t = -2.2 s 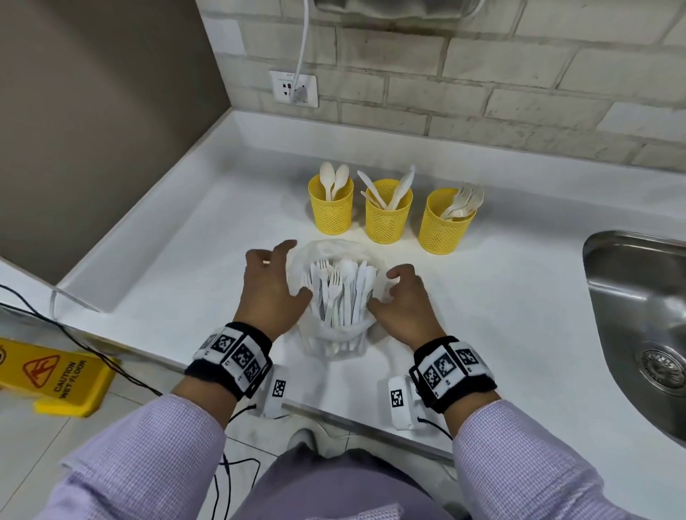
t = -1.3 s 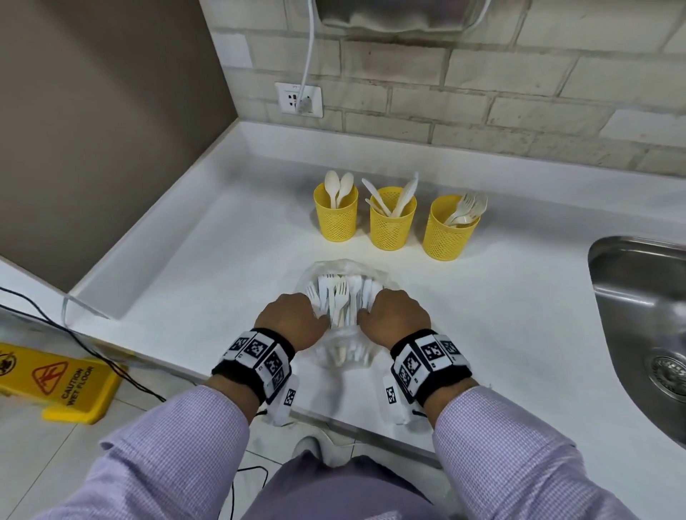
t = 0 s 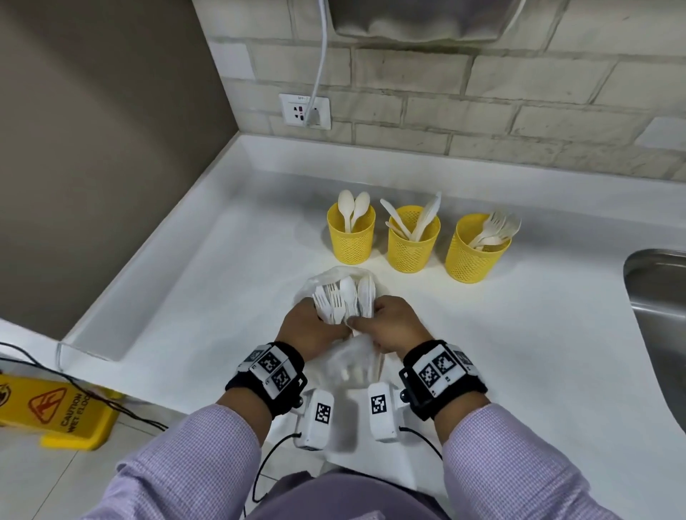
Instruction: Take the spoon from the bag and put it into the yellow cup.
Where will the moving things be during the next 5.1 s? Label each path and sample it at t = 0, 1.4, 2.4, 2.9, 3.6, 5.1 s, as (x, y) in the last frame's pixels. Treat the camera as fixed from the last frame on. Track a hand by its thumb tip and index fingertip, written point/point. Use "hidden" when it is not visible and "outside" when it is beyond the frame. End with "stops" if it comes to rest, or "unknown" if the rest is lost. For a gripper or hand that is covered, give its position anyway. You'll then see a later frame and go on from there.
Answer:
clear plastic bag: (345, 341) (340, 336) (339, 339) (337, 339) (340, 340) (355, 327)
bunch of mixed white plastic cutlery: (344, 303) (340, 301) (338, 299) (333, 296) (328, 291) (323, 262)
left hand: (344, 330)/(343, 326) (341, 326)/(342, 314) (345, 324)/(349, 309) (355, 316)/(355, 297) (347, 305)/(347, 285) (348, 265)/(345, 249)
right hand: (349, 319)/(360, 320) (356, 318)/(354, 311) (356, 304)/(358, 303) (349, 304)/(346, 304) (345, 292)/(346, 296) (342, 278)/(348, 259)

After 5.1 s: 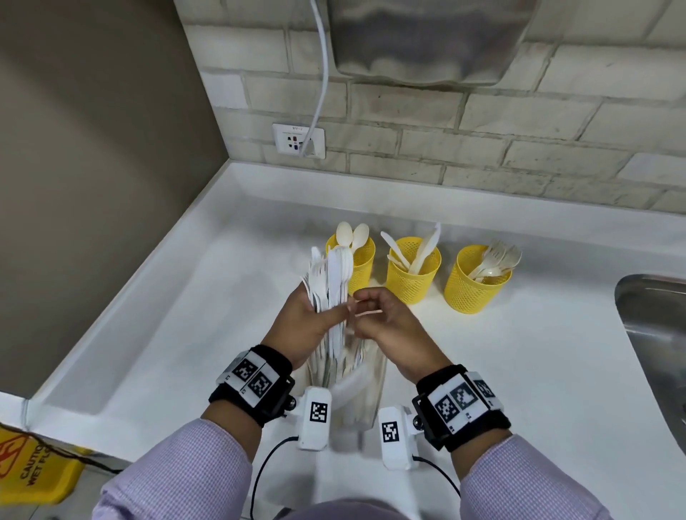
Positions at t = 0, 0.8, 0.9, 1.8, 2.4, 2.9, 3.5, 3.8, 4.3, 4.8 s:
bunch of mixed white plastic cutlery: (328, 302) (356, 275) (355, 276) (378, 275) (405, 292) (417, 294) (410, 284) (416, 284) (406, 280) (401, 283)
bunch of white plastic spoons: hidden hidden hidden hidden hidden (457, 286) (464, 270) (469, 257) (486, 252) (462, 253)
left hand: (353, 304)/(349, 286) (385, 299)/(373, 273) (391, 298)/(380, 277) (414, 293)/(406, 285) (419, 310)/(428, 301) (441, 305)/(441, 287) (447, 301)/(445, 296) (451, 301)/(451, 298) (444, 293)/(436, 293) (435, 299)/(432, 295)
right hand: (349, 320)/(352, 297) (330, 304)/(324, 283) (332, 293)/(325, 275) (359, 327)/(354, 305) (414, 329)/(407, 324) (455, 307)/(444, 286) (472, 284)/(457, 274) (475, 251)/(471, 268) (463, 250)/(468, 250) (438, 261)/(443, 278)

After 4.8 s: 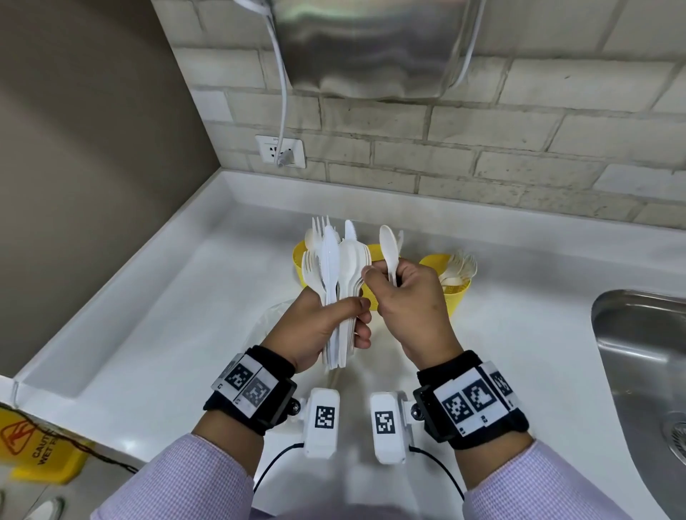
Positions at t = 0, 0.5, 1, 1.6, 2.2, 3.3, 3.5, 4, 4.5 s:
bunch of mixed white plastic cutlery: (337, 287) (343, 285) (347, 286) (343, 285) (332, 273) (334, 274) (342, 278) (336, 280) (331, 269)
bunch of white plastic spoons: (391, 261) (412, 262) (391, 265) (434, 249) (381, 273) (403, 261) (406, 248) (407, 242) (390, 246)
left hand: (366, 304)/(368, 301) (370, 295)/(377, 294) (374, 298)/(383, 293) (375, 296)/(368, 287) (362, 279)/(365, 276) (368, 281)/(362, 272) (377, 288)/(371, 270) (371, 287)/(368, 276) (371, 281)/(374, 271)
right hand: (370, 267)/(370, 284) (386, 254)/(393, 282) (380, 268)/(370, 285) (434, 243)/(414, 257) (381, 279)/(375, 293) (399, 267)/(385, 279) (381, 264)/(384, 271) (375, 253)/(379, 268) (372, 260)/(367, 263)

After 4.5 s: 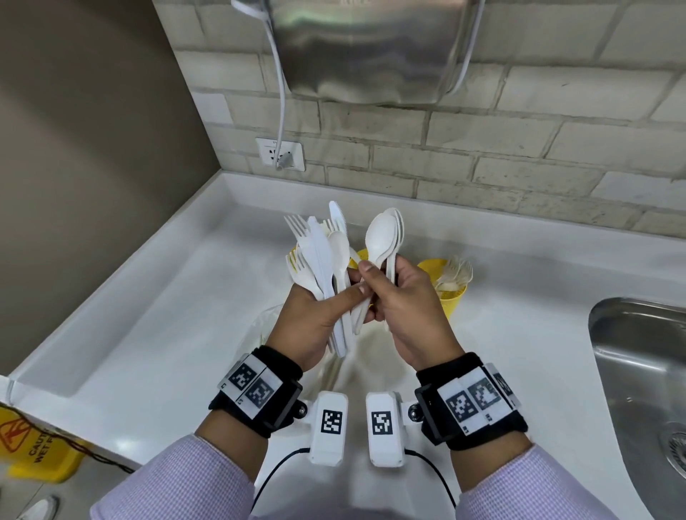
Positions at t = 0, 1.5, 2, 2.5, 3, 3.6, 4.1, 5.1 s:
bunch of mixed white plastic cutlery: (325, 273) (332, 273) (342, 264) (346, 264) (325, 266) (335, 273) (276, 265) (273, 275)
bunch of white plastic spoons: (384, 251) (408, 245) (422, 241) (443, 238) (429, 239) (392, 249) (430, 232) (303, 244)
left hand: (364, 286)/(368, 275) (369, 283)/(370, 283) (367, 276)/(357, 263) (356, 270)/(344, 258) (360, 277)/(357, 280) (364, 298)/(357, 298) (306, 269)/(306, 284) (300, 278)/(295, 300)
right hand: (365, 264)/(360, 267) (385, 248)/(385, 267) (402, 239)/(391, 249) (421, 239)/(417, 251) (411, 239)/(395, 250) (380, 254)/(377, 252) (430, 229)/(428, 232) (298, 246)/(315, 231)

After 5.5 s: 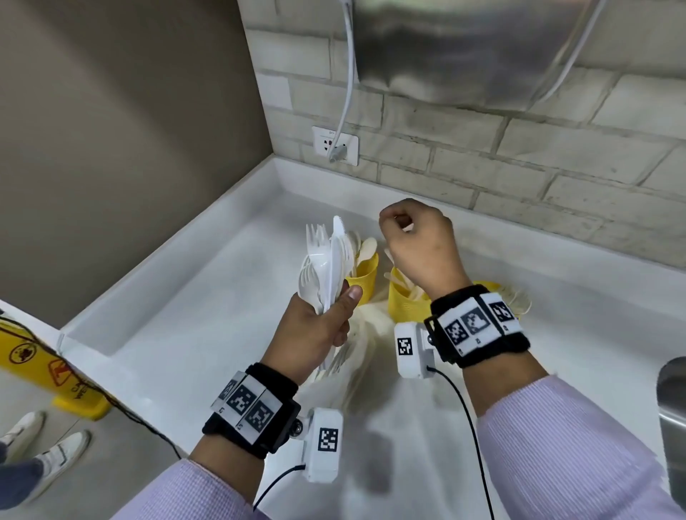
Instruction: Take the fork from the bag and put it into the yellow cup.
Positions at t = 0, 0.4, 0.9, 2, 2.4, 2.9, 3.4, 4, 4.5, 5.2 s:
bunch of mixed white plastic cutlery: (327, 274) (360, 286) (389, 298) (383, 293) (387, 291) (397, 295) (395, 294) (390, 298) (392, 293) (388, 287)
bunch of white plastic forks: hidden hidden (420, 284) (515, 261) (453, 268) (475, 245) (446, 249) (526, 234) (483, 255) (432, 262)
left hand: (356, 290)/(346, 304) (387, 308)/(382, 322) (420, 326)/(409, 330) (408, 311)/(401, 316) (412, 307)/(412, 296) (417, 315)/(409, 319) (413, 314)/(411, 311) (412, 316)/(389, 336) (415, 313)/(402, 327) (407, 306)/(391, 286)
right hand: (388, 218)/(380, 219) (407, 250)/(399, 243) (426, 295)/(430, 303) (520, 249)/(519, 234) (424, 275)/(426, 265) (460, 240)/(439, 259) (426, 265)/(409, 244) (561, 196)/(488, 227) (450, 260)/(455, 267) (412, 277)/(425, 289)

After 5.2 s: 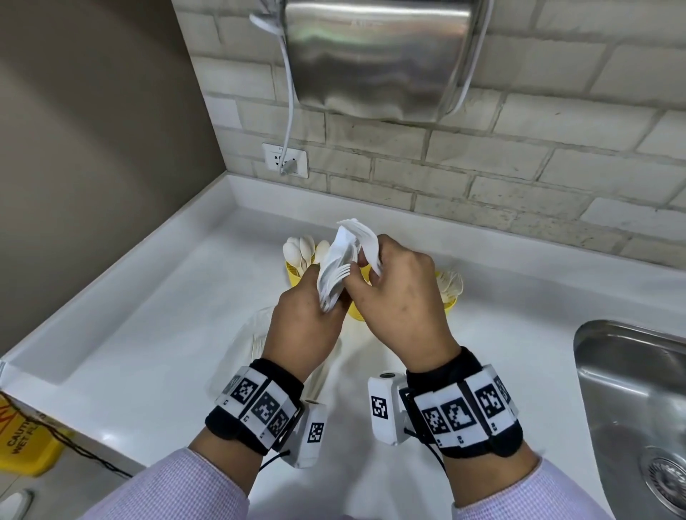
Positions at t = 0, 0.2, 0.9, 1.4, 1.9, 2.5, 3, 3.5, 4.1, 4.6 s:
bunch of mixed white plastic cutlery: (336, 274) (336, 275) (340, 280) (338, 270) (324, 260) (327, 262) (340, 271) (340, 275) (341, 278) (344, 278)
bunch of white plastic forks: (368, 247) (371, 246) (449, 244) (408, 267) (369, 302) (384, 292) (409, 244) (398, 247) (391, 247) (400, 245)
left hand: (352, 288)/(339, 275) (350, 287)/(339, 275) (351, 290)/(346, 287) (355, 281)/(351, 297) (346, 273)/(347, 280) (352, 273)/(348, 282) (361, 281)/(357, 261) (372, 294)/(363, 263) (367, 297)/(357, 270) (369, 299)/(367, 277)
right hand: (352, 261)/(364, 270) (364, 252)/(378, 268) (463, 215)/(454, 217) (420, 238)/(380, 248) (369, 269)/(347, 285) (370, 274)/(363, 297) (370, 255)/(375, 246) (372, 258)/(369, 260) (367, 256)/(367, 263) (373, 253)/(376, 258)

